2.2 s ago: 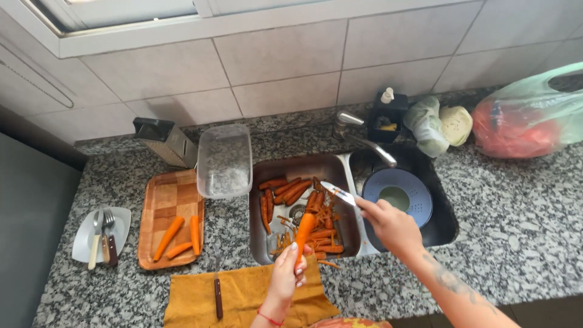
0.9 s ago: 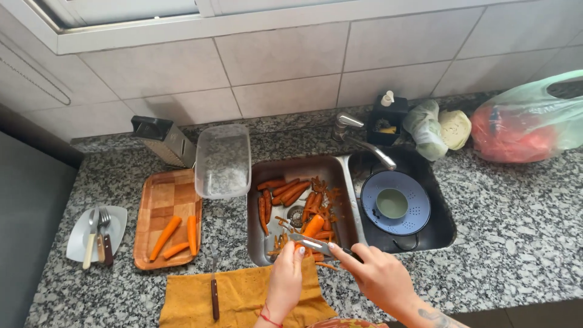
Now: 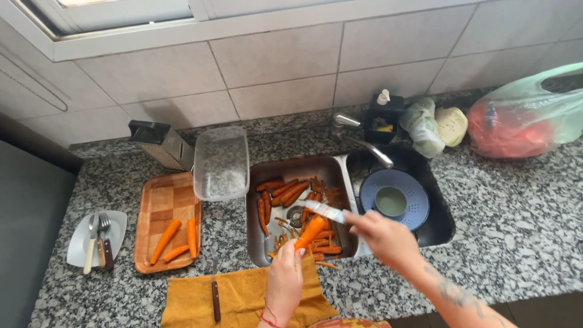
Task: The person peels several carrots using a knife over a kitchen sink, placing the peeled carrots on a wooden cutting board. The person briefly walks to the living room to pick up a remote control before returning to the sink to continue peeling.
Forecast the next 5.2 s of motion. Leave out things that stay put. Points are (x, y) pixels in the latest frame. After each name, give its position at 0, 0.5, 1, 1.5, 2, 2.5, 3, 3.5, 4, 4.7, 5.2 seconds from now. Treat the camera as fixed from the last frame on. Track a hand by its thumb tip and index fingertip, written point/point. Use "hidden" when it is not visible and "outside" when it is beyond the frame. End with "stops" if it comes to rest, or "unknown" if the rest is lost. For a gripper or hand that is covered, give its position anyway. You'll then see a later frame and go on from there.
black-handled peeling knife: (332, 214) (344, 196) (333, 214) (320, 238) (343, 202) (321, 219) (336, 212) (339, 209) (316, 241) (324, 226) (346, 202)
left hand: (298, 250)/(299, 242) (295, 250)/(306, 254) (294, 249)/(306, 255) (295, 246)/(311, 254) stops
right hand: (354, 229)/(345, 216) (362, 215)/(358, 201) (357, 229)/(346, 212) (353, 247)/(328, 234) (362, 217)/(355, 203) (334, 232)/(323, 217) (360, 228)/(348, 212) (360, 226)/(352, 210) (345, 251)/(327, 237) (349, 239)/(339, 224) (366, 214)/(356, 202)

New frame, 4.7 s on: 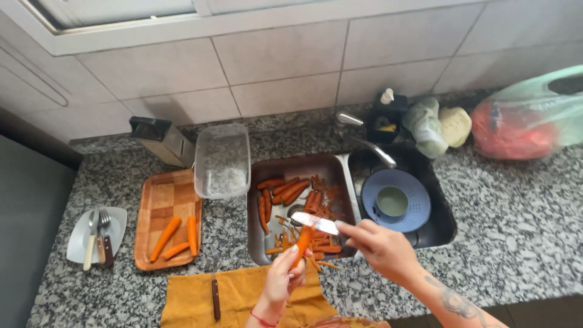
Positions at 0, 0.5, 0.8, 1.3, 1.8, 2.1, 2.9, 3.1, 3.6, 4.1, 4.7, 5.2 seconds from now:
black-handled peeling knife: (325, 226) (348, 202) (340, 198) (331, 213) (353, 204) (336, 235) (320, 245) (326, 243) (321, 264) (347, 276) (328, 286) (312, 277)
carrot: (302, 242) (308, 240) (315, 244) (330, 228) (323, 219) (197, 225) (184, 254) stops
mustard-yellow cloth: (244, 298) (244, 298) (244, 298) (244, 298) (244, 298) (244, 298) (244, 298) (244, 298) (244, 301) (280, 298) (283, 298) (285, 299)
brown-handled table knife: (215, 289) (215, 289) (215, 289) (215, 289) (215, 289) (215, 289) (215, 289) (215, 289) (215, 289) (200, 295) stops
left hand: (295, 246)/(312, 254) (298, 247)/(313, 257) (305, 247)/(316, 263) (331, 218)/(342, 224) (315, 219)/(319, 207) (215, 223)/(216, 215) (291, 274)/(289, 268) (286, 268)/(285, 269) (251, 261)/(246, 250) (202, 309)/(199, 303) (268, 279)/(294, 279) (266, 305)/(250, 291)
right hand: (350, 240)/(340, 225) (367, 215)/(357, 203) (337, 218)/(318, 216) (328, 235)/(330, 226) (339, 222)/(335, 217) (327, 250)/(329, 248) (325, 260)/(330, 262) (326, 252)/(333, 240) (308, 279)/(322, 275) (349, 289)/(343, 270) (317, 300)/(307, 282) (308, 293)/(318, 287)

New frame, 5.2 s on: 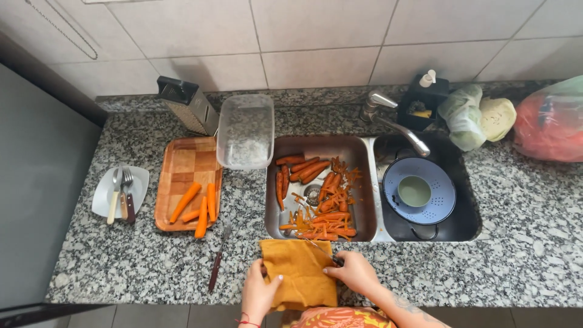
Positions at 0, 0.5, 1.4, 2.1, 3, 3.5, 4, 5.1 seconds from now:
black-handled peeling knife: (328, 254) (522, 218) (431, 224) (355, 202) (369, 185) (351, 180) (356, 182) (340, 216)
carrot: hidden hidden (316, 165) (349, 210) (330, 192) (333, 213) (315, 206) (326, 202)
mustard-yellow cloth: (299, 272) (563, 221) (512, 235) stops
left hand: (280, 276)/(265, 261) (292, 232)/(288, 225) (320, 168)/(316, 161) (348, 217)/(350, 202) (311, 205)/(301, 193) (332, 226)/(328, 213) (309, 211)/(325, 211) (313, 221)/(322, 214)
right hand: (324, 270)/(333, 264) (534, 243)/(540, 242) (435, 241)/(429, 240) (351, 217)/(366, 215) (367, 204)/(362, 206) (357, 196)/(357, 211) (364, 206)/(366, 191) (361, 233)/(350, 218)

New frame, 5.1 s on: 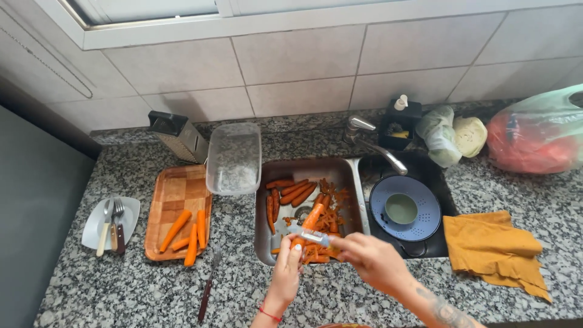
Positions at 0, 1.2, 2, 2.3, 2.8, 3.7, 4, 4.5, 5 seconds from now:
black-handled peeling knife: (321, 239) (327, 222) (318, 239) (350, 206) (362, 193) (317, 243) (355, 198) (318, 245) (322, 239)
left hand: (296, 244)/(306, 237) (301, 245)/(305, 241) (298, 244)/(308, 241) (295, 244)/(309, 247) (298, 245)/(312, 248) (294, 244)/(308, 245) (296, 246)/(310, 238) (300, 246)/(305, 250) (293, 245)/(303, 252)
right hand: (342, 255)/(330, 240) (349, 238)/(339, 223) (342, 258)/(331, 241) (369, 226)/(361, 211) (377, 209)/(370, 199) (340, 262)/(330, 245) (372, 215)/(365, 203) (341, 263)/(331, 246) (348, 258)/(331, 239)

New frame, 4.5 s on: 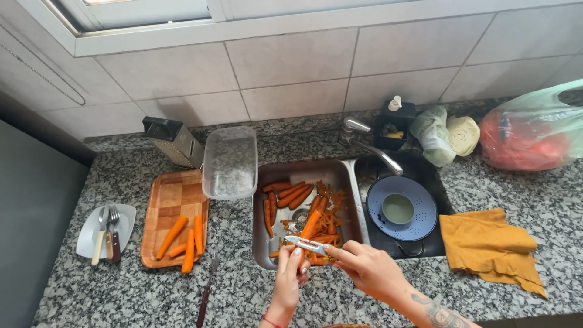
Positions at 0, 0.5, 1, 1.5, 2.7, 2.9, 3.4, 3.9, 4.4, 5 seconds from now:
black-handled peeling knife: (315, 247) (319, 241) (341, 206) (330, 235) (339, 212) (348, 201) (344, 222) (322, 232) (317, 244) (346, 196)
carrot: (307, 232) (301, 236) (303, 245) (311, 246) (309, 246) (309, 244) (308, 233) (297, 250) (308, 243) (309, 241)
left hand: (298, 249)/(302, 252) (290, 249)/(300, 255) (294, 254)/(310, 249) (310, 259)/(308, 258) (298, 250)/(309, 260) (301, 251)/(308, 255) (305, 242)/(301, 231) (305, 252)/(300, 231) (310, 251)/(318, 252) (310, 248)/(315, 240)
right hand: (339, 264)/(328, 248) (346, 259)/(328, 241) (358, 223)/(349, 209) (354, 251)/(337, 237) (356, 229)/(348, 219) (367, 216)/(358, 206) (334, 220)/(340, 206) (339, 251)/(333, 230) (340, 258)/(328, 239) (362, 211)/(356, 197)

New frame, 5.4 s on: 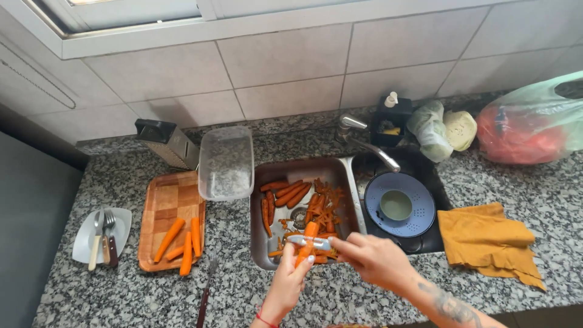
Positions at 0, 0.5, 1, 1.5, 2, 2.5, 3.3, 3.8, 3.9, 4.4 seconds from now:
black-handled peeling knife: (320, 243) (316, 250) (332, 218) (315, 243) (317, 233) (343, 199) (347, 199) (350, 200) (336, 214) (332, 221)
left hand: (311, 255)/(310, 251) (305, 253)/(308, 257) (305, 249)/(306, 235) (302, 246)/(312, 243) (300, 247)/(309, 234) (295, 244)/(313, 247) (294, 244)/(312, 250) (289, 243)/(309, 254) (291, 244)/(308, 253) (293, 244)/(308, 249)
right hand: (343, 256)/(332, 242) (338, 265)/(329, 249) (350, 235)/(344, 219) (338, 259)/(327, 241) (339, 248)/(330, 233) (358, 215)/(354, 205) (361, 213)/(355, 202) (366, 216)/(361, 203) (354, 231)/(347, 214) (350, 242)/(343, 223)

